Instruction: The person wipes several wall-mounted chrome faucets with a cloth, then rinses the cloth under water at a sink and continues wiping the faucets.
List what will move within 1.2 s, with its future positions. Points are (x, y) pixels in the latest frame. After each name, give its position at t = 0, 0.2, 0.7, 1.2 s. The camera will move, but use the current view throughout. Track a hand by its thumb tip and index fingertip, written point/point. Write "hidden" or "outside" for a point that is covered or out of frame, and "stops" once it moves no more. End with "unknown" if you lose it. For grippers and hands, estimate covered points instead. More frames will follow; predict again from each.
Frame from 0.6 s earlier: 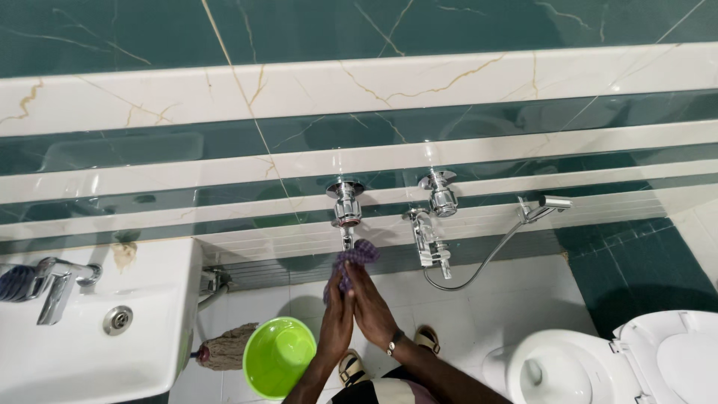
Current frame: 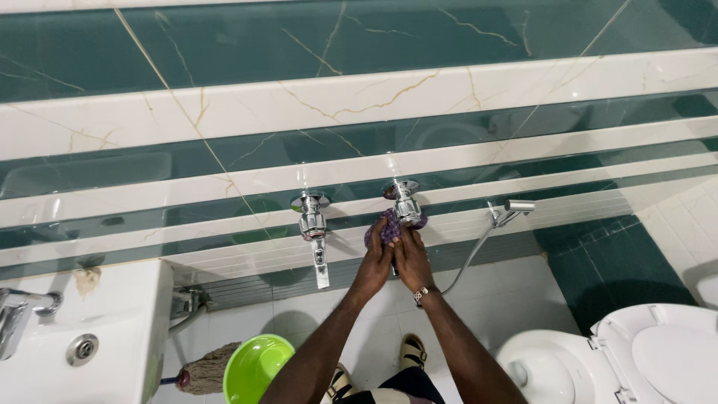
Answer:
purple checked cloth: (387, 228) (395, 237) (410, 246) (461, 271)
left hand: (391, 241)/(385, 217) (396, 256)/(388, 234) (419, 262)/(398, 245) (468, 273)/(453, 257)
right hand: (397, 241)/(399, 224) (402, 261)/(400, 243) (423, 252)/(413, 241) (460, 279)/(451, 261)

